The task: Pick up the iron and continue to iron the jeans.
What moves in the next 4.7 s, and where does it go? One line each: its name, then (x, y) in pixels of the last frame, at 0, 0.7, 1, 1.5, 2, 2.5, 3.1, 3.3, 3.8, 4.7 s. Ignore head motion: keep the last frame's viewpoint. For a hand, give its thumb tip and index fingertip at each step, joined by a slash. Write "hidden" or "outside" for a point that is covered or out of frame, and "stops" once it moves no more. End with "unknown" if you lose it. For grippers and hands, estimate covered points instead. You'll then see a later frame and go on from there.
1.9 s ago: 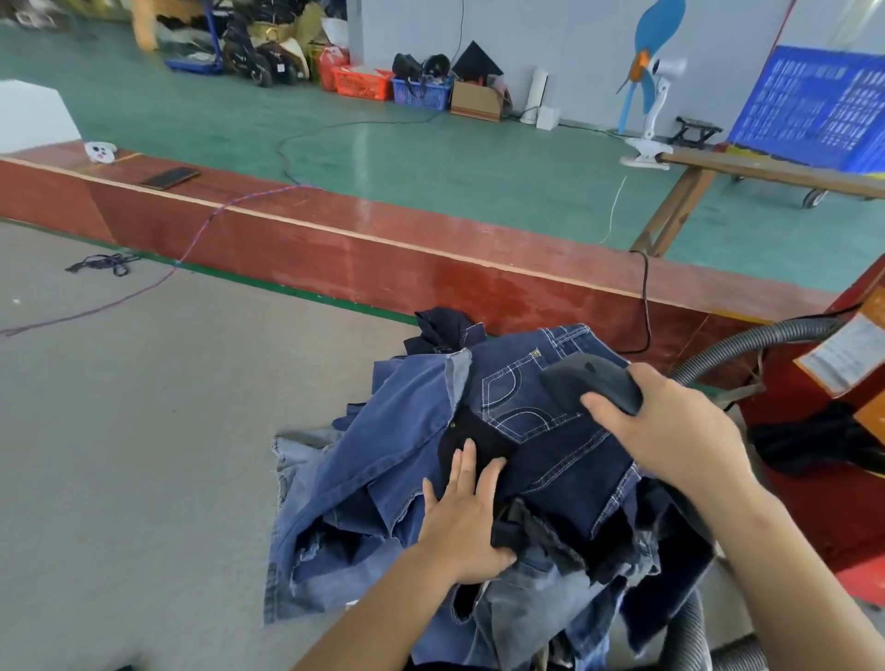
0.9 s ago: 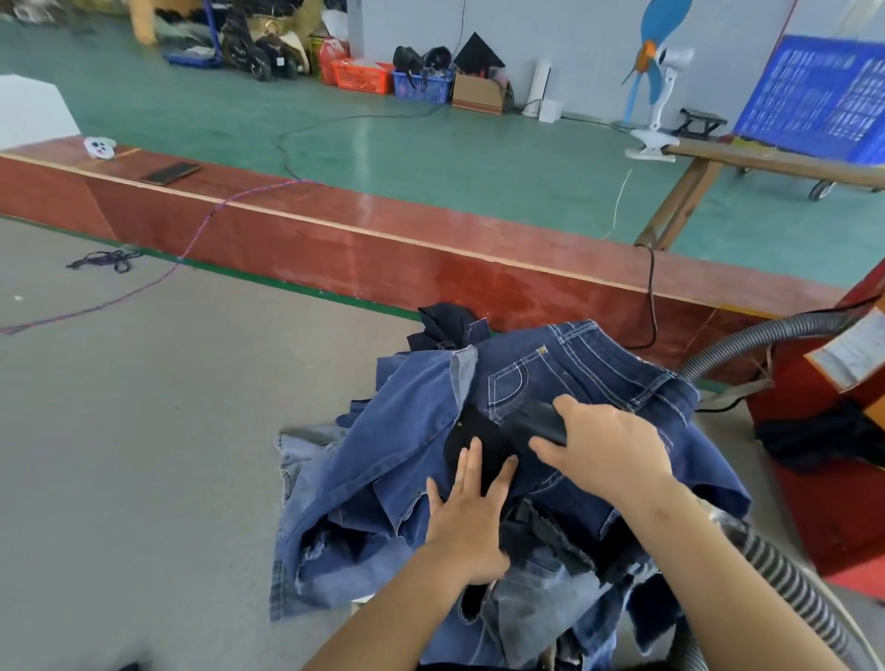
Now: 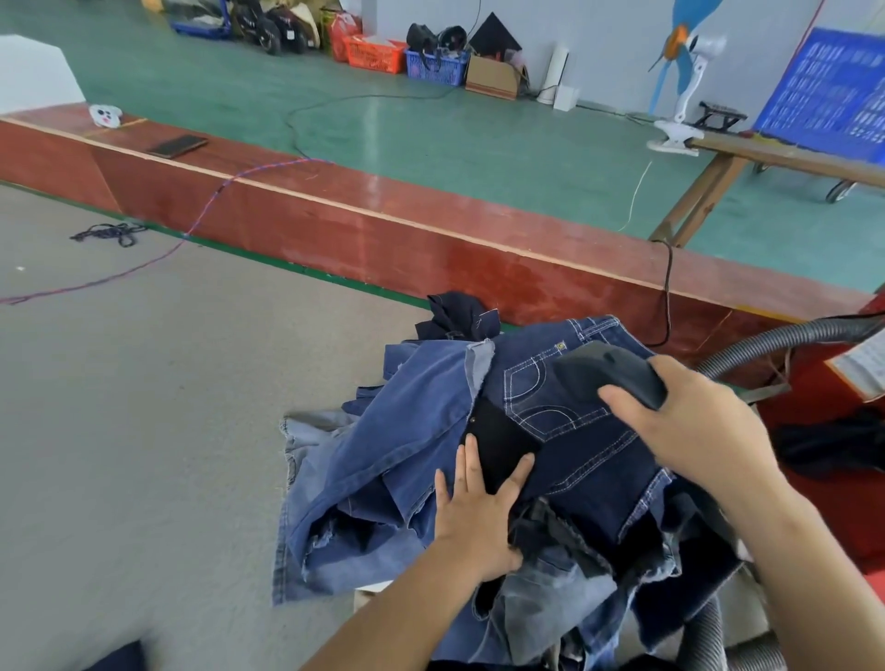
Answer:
dark grey handheld iron with hose: (613, 375) (559, 356) (531, 418) (555, 359) (577, 380) (547, 423) (607, 396) (648, 359) (530, 384) (778, 300)
dark blue white-stitched jeans with black patch: (564, 434) (564, 434) (564, 434) (564, 434) (564, 434) (566, 452) (572, 442) (574, 429) (572, 450) (798, 338)
left hand: (515, 551)/(527, 450) (517, 554)/(530, 450) (519, 553)/(530, 452) (517, 549)/(530, 450) (483, 391)/(464, 381) (455, 393)/(451, 388) (471, 406)/(470, 384) (478, 420)/(464, 385) (501, 432)/(482, 389) (659, 166)/(697, 145)
right hand: (600, 383)/(640, 392) (553, 364)/(587, 370) (529, 416)/(558, 409) (552, 368)/(582, 372) (572, 386)/(605, 395) (542, 427)/(575, 423) (600, 404)/(632, 417) (636, 362)/(664, 380) (526, 386)/(557, 386) (775, 300)/(782, 338)

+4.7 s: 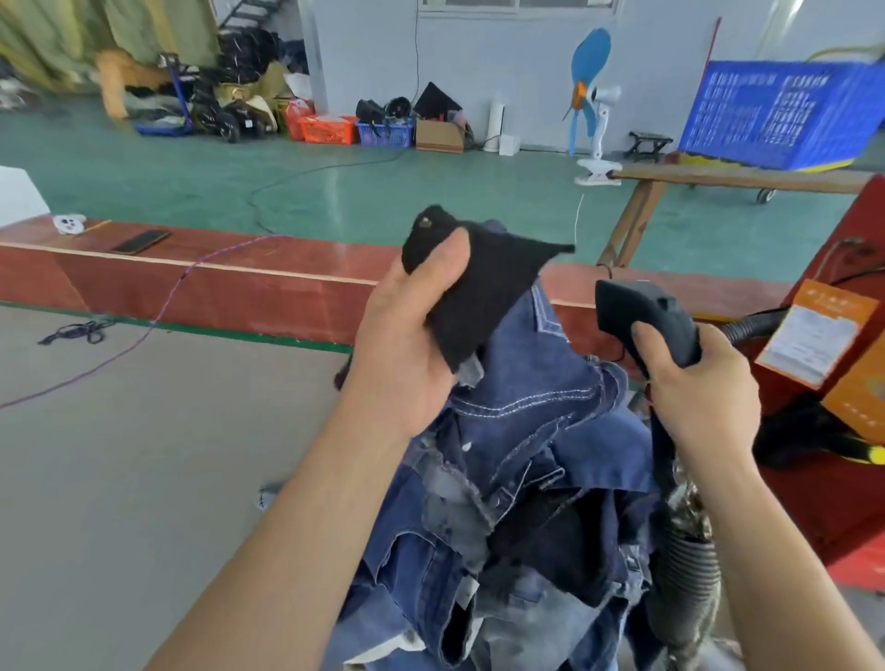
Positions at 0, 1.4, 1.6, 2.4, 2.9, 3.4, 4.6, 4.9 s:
dark grey handheld iron with hose: (650, 318) (630, 339) (682, 324) (703, 327) (704, 334) (591, 381) (563, 414) (536, 429)
dark blue white-stitched jeans with black patch: (519, 380) (570, 426) (586, 354) (561, 387) (540, 416) (514, 425) (493, 445) (483, 441)
left hand: (466, 246)/(487, 228) (490, 394)/(496, 390) (490, 233)/(512, 226) (523, 350)/(520, 306) (528, 415)/(524, 420) (476, 413)/(481, 410) (481, 432)/(467, 398) (480, 443)/(474, 400)
right hand: (644, 319)/(663, 350) (624, 343)/(645, 372) (675, 328)/(697, 367) (698, 329)/(721, 376) (698, 336)/(711, 372) (582, 388)/(602, 403) (561, 423)/(585, 440) (531, 430)/(561, 447)

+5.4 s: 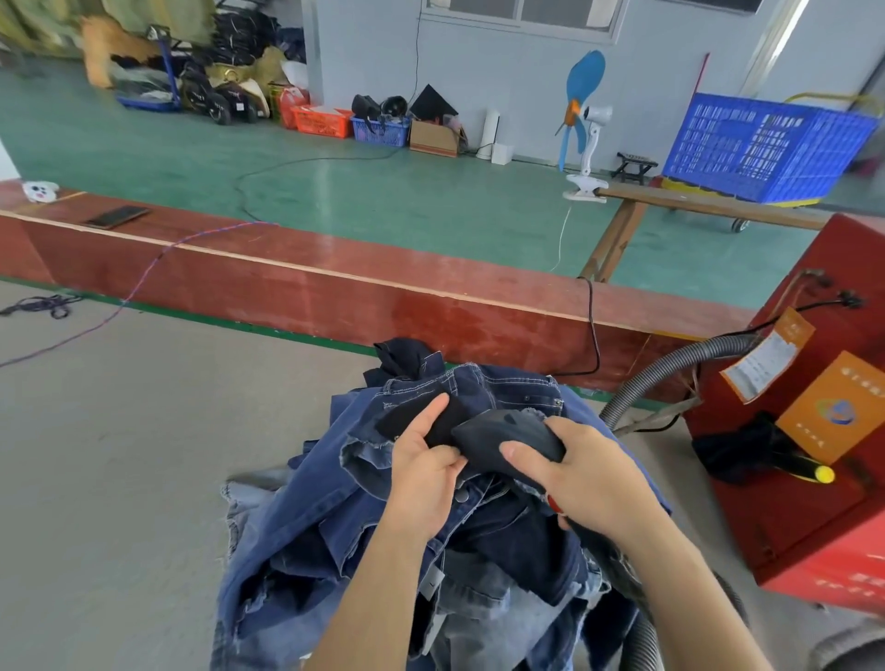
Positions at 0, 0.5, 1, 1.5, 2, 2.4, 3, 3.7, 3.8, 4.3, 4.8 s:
dark grey handheld iron with hose: (507, 436) (512, 432) (521, 425) (526, 416) (535, 408) (532, 406) (536, 414) (520, 437) (512, 434) stops
left hand: (456, 456)/(452, 398) (459, 457)/(448, 395) (458, 460)/(440, 390) (455, 459)/(434, 393) (454, 449)/(435, 404) (455, 449)/(447, 417) (456, 451)/(448, 421) (455, 440)/(444, 396) (462, 446)/(455, 398) (466, 455)/(448, 393) (464, 459)/(450, 393)
right hand: (506, 438)/(531, 455) (508, 431)/(534, 453) (521, 425)/(546, 452) (527, 416)/(555, 445) (534, 406)/(560, 437) (530, 407)/(560, 438) (537, 410)/(556, 434) (520, 434)/(547, 460) (508, 429)/(540, 455) stops

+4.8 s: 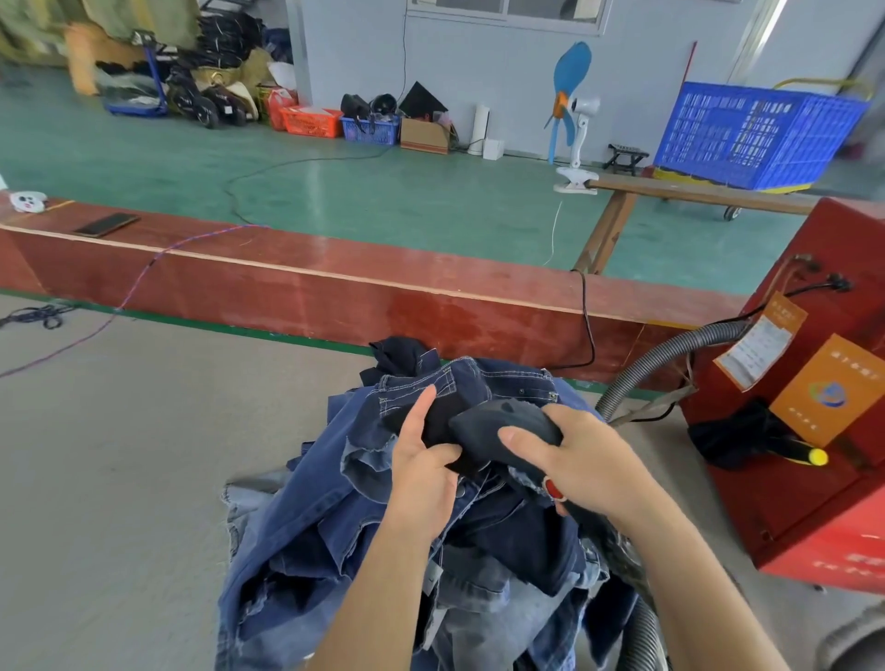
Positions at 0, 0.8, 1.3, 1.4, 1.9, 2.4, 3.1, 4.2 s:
dark grey handheld iron with hose: (503, 429) (534, 386) (535, 381) (532, 387) (519, 390) (499, 411) (524, 385) (525, 382)
left hand: (458, 454)/(443, 389) (460, 463)/(423, 376) (453, 462)/(425, 382) (452, 435)/(433, 393) (466, 449)/(441, 382) (470, 455)/(445, 387) (457, 470)/(435, 388) (462, 473)/(430, 386)
right hand: (503, 425)/(532, 447) (529, 382)/(552, 408) (532, 376)/(554, 401) (526, 387)/(552, 416) (512, 388)/(540, 412) (496, 407)/(526, 430) (517, 384)/(544, 408) (520, 386)/(546, 405)

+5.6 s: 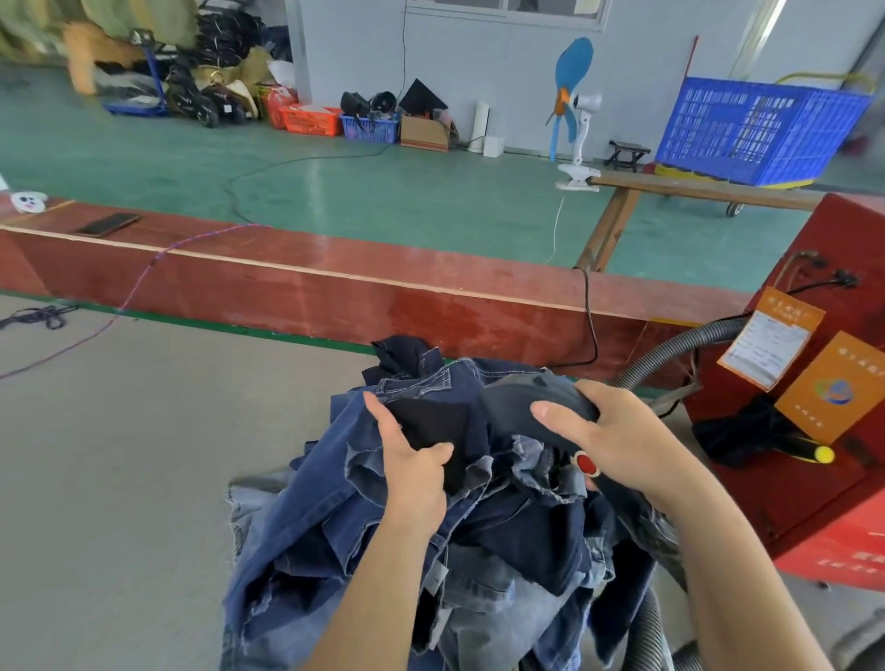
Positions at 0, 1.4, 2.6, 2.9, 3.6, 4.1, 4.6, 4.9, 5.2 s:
dark grey handheld iron with hose: (538, 404) (538, 388) (502, 409) (536, 383) (531, 395) (520, 413) (515, 420) (509, 397) (527, 414)
left hand: (447, 448)/(372, 388) (458, 450)/(393, 383) (456, 454)/(415, 393) (442, 420)/(392, 387) (445, 431)/(420, 402) (456, 448)/(431, 372) (462, 455)/(435, 378) (466, 454)/(437, 385) (462, 452)/(428, 385)
right hand: (532, 399)/(555, 424) (534, 383)/(563, 407) (500, 405)/(532, 425) (531, 377)/(549, 397) (526, 390)/(547, 413) (515, 408)/(534, 422) (511, 421)/(538, 433) (507, 404)/(533, 411) (524, 416)/(551, 429)

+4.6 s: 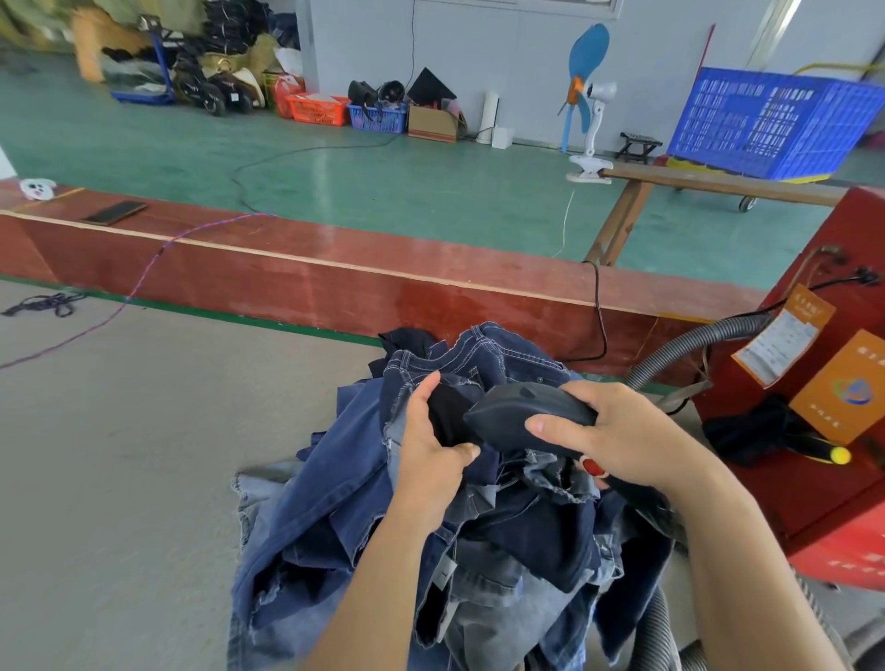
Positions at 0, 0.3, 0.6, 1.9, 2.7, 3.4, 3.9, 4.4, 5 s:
dark grey handheld iron with hose: (528, 415) (523, 392) (540, 409) (570, 355) (541, 382) (563, 379) (552, 385) (553, 377) (539, 379)
dark blue white-stitched jeans with black patch: (460, 415) (468, 420) (467, 418) (488, 420) (476, 424) stops
left hand: (472, 450)/(446, 372) (476, 449)/(447, 378) (472, 446)/(438, 379) (453, 412)/(442, 355) (431, 404)/(434, 364) (449, 402)/(452, 377) (450, 407)/(445, 377) (444, 404)/(436, 374) (443, 404)/(436, 374)
right hand: (524, 417)/(551, 429) (521, 399)/(547, 407) (538, 411)/(564, 425) (563, 355)/(585, 381) (540, 382)/(557, 404) (555, 380)/(585, 403) (542, 386)/(574, 408) (547, 376)/(568, 396) (534, 380)/(560, 400)

